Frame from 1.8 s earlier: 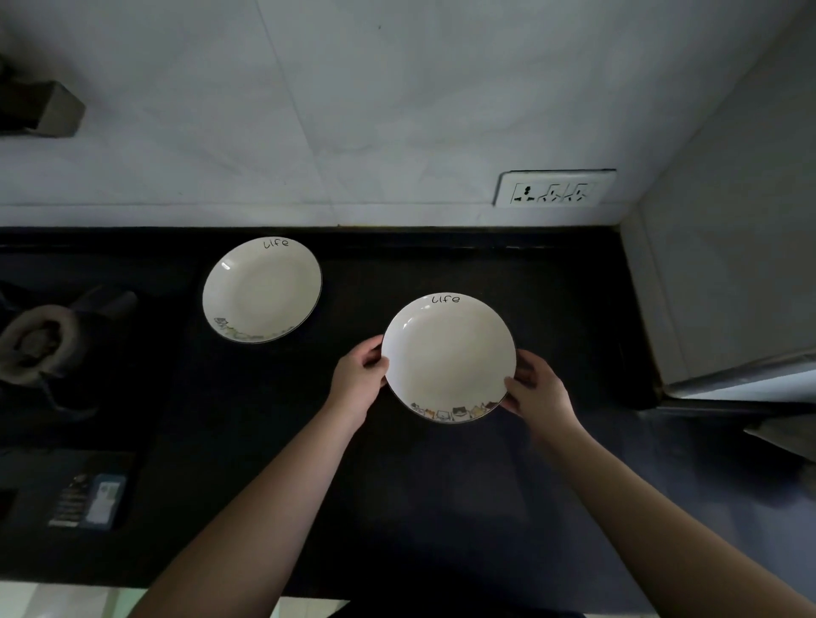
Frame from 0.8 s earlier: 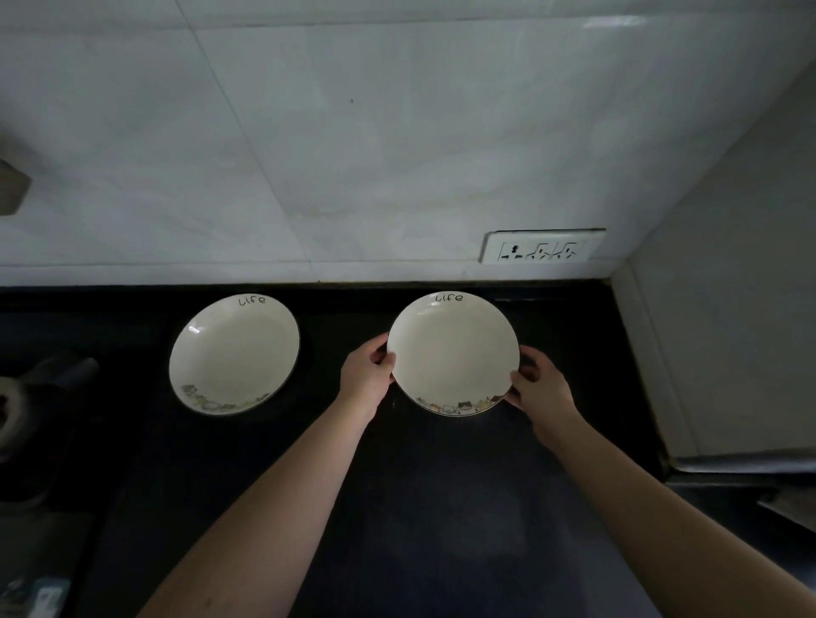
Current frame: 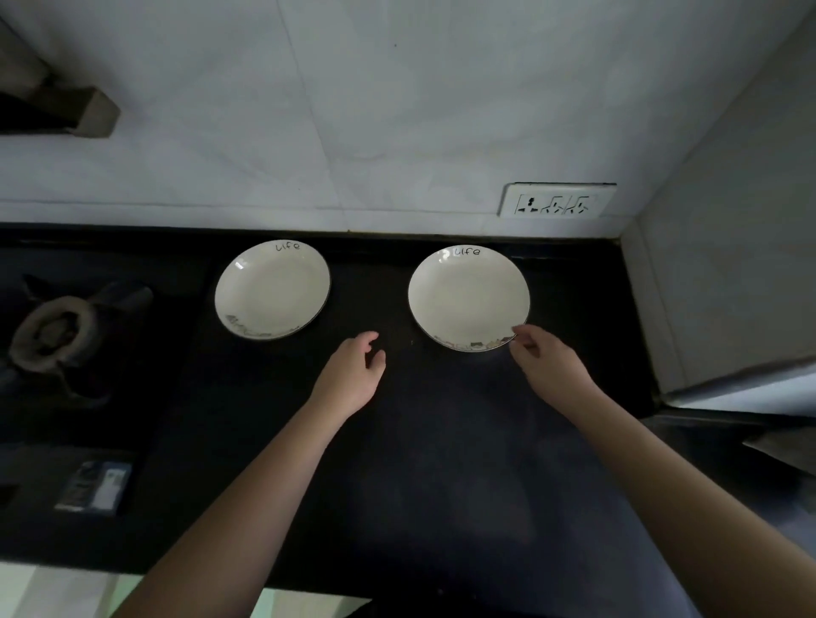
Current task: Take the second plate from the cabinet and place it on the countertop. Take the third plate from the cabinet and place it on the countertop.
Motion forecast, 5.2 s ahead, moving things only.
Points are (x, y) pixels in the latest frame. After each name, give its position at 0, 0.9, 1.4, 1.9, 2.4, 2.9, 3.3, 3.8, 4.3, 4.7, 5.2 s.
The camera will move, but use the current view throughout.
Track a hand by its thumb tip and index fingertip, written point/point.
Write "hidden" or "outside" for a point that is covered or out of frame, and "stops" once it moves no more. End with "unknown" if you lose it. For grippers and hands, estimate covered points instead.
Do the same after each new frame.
left hand: (382, 350)/(374, 327) (233, 594)/(212, 530) outside unknown
right hand: (510, 343)/(513, 326) (349, 560)/(355, 486) outside outside unknown

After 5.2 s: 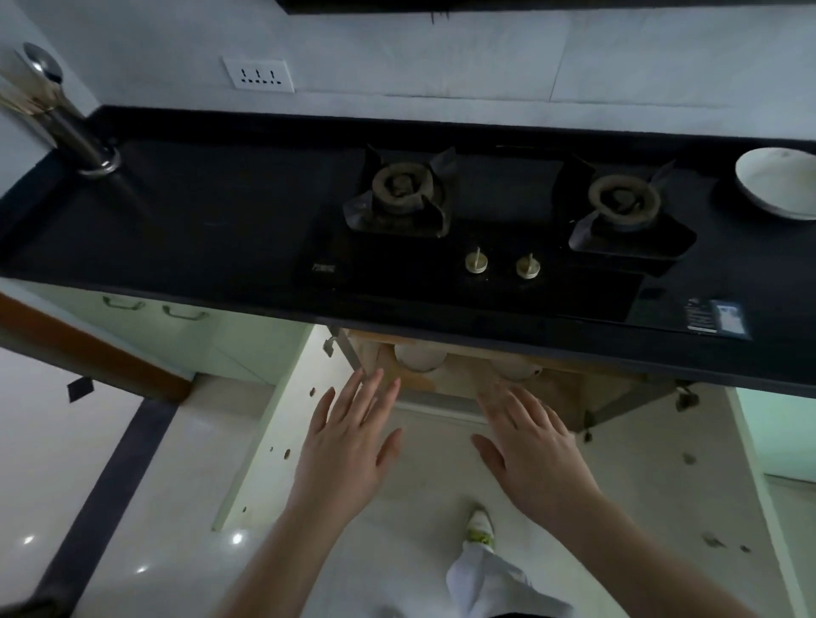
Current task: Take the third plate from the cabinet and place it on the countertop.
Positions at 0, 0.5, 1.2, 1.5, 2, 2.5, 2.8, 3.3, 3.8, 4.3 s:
left hand: (395, 430)/(388, 387) (385, 434)/(382, 401) (421, 389)/(412, 368) (420, 376)/(416, 353) (412, 363)/(408, 343) (412, 359)/(409, 341) (408, 358)/(409, 340) (413, 378)/(416, 358) (411, 382)/(409, 360) (410, 386)/(408, 366)
right hand: (473, 434)/(482, 392) (429, 433)/(444, 396) (441, 384)/(450, 359) (449, 376)/(455, 352) (449, 374)/(458, 355) (446, 377)/(459, 353) (448, 381)/(454, 353) (442, 392)/(439, 369) (435, 376)/(433, 356) (440, 383)/(434, 367)

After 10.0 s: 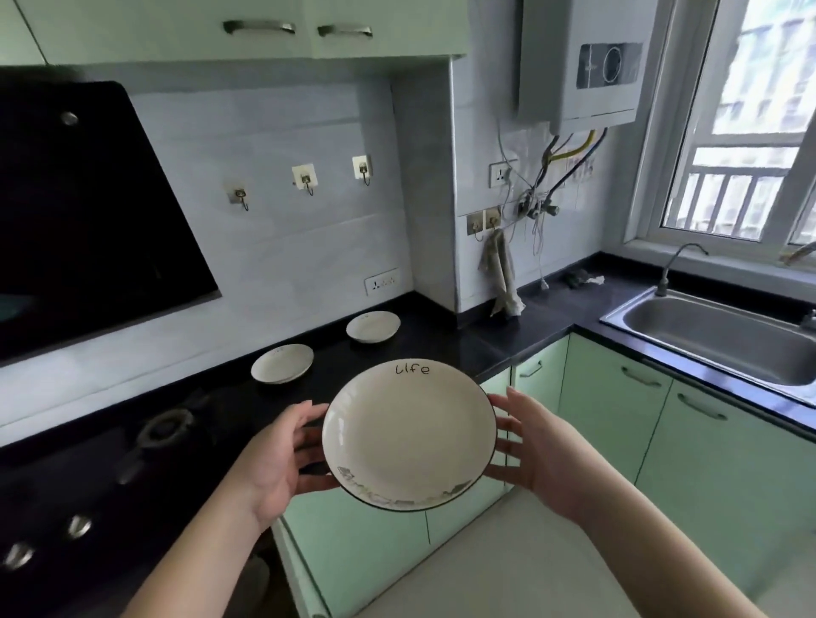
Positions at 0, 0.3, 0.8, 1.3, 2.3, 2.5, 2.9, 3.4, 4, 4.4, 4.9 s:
white "Life" plate: (409, 435) (384, 400) (366, 373) (370, 368) (312, 404) (311, 408) (312, 411) (311, 415) (309, 416) (310, 417) (312, 423)
left hand: (312, 405)/(341, 411) (292, 380)/(322, 382) (297, 356)/(315, 354) (313, 355)/(328, 356) (251, 403)/(267, 401) (252, 406)/(267, 404) (261, 406)/(269, 405) (263, 409)/(268, 411) (261, 415)/(265, 411) (265, 420)/(268, 415) (261, 430)/(264, 426)
right hand: (503, 390)/(477, 401) (450, 355)/(429, 367) (416, 333)/(401, 342) (408, 327)/(400, 336) (335, 370)/(331, 376) (333, 374)/(330, 377) (333, 377)/(330, 383) (335, 377)/(330, 384) (334, 378)/(330, 385) (331, 380)/(325, 385) (334, 389)/(329, 393)

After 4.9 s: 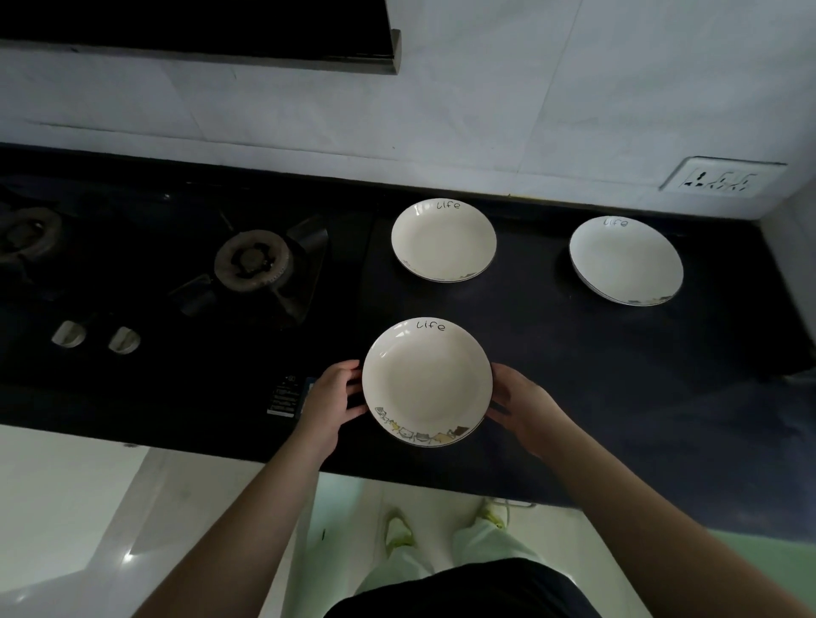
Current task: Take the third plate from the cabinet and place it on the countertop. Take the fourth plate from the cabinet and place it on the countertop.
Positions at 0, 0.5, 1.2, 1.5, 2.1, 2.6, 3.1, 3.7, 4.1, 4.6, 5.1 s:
left hand: (350, 371)/(359, 359) (358, 375)/(359, 355) (474, 574)/(443, 505) outside outside unknown
right hand: (487, 376)/(476, 372) (493, 398)/(491, 378) (594, 564)/(583, 496) outside/(585, 580) outside unknown

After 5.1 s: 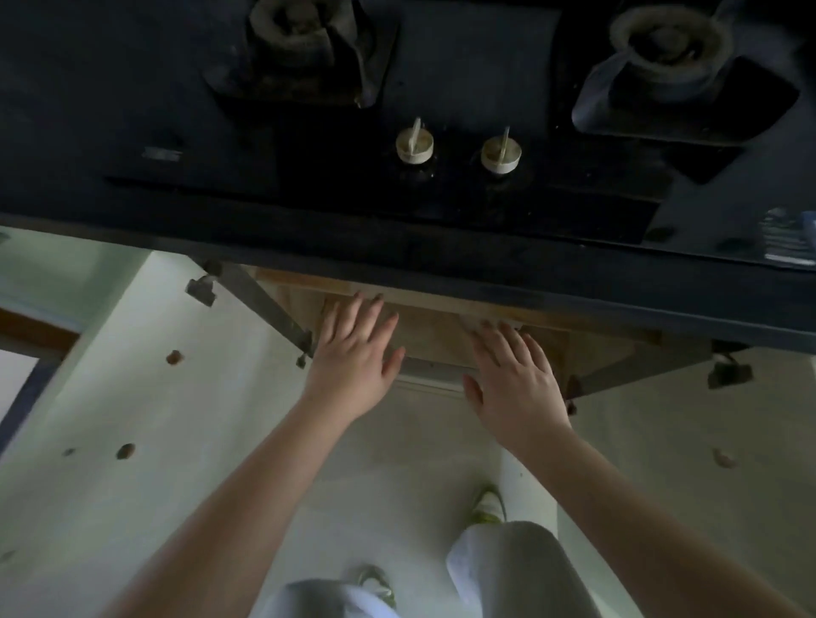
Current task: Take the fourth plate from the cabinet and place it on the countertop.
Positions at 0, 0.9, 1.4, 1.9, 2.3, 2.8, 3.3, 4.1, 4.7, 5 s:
white "Life" plate: (488, 313) (488, 313) (488, 313) (488, 313) (488, 313) (488, 313) (484, 330) (463, 347) (430, 348) (414, 373)
left hand: (401, 347)/(391, 311) (409, 317)/(403, 294) (413, 312)/(402, 294) (415, 334)/(417, 309) (441, 358)/(451, 331) (449, 352)/(444, 331) (447, 330)/(452, 332) (417, 325)/(439, 341) (392, 341)/(401, 342) (368, 361)/(378, 361)
right hand: (463, 371)/(473, 326) (434, 332)/(450, 299) (427, 337)/(447, 299) (456, 357)/(451, 330) (482, 358)/(478, 334) (476, 361)/(478, 338) (510, 335)/(519, 321) (495, 336)/(486, 338) (470, 337)/(459, 341) (447, 358)/(438, 362)

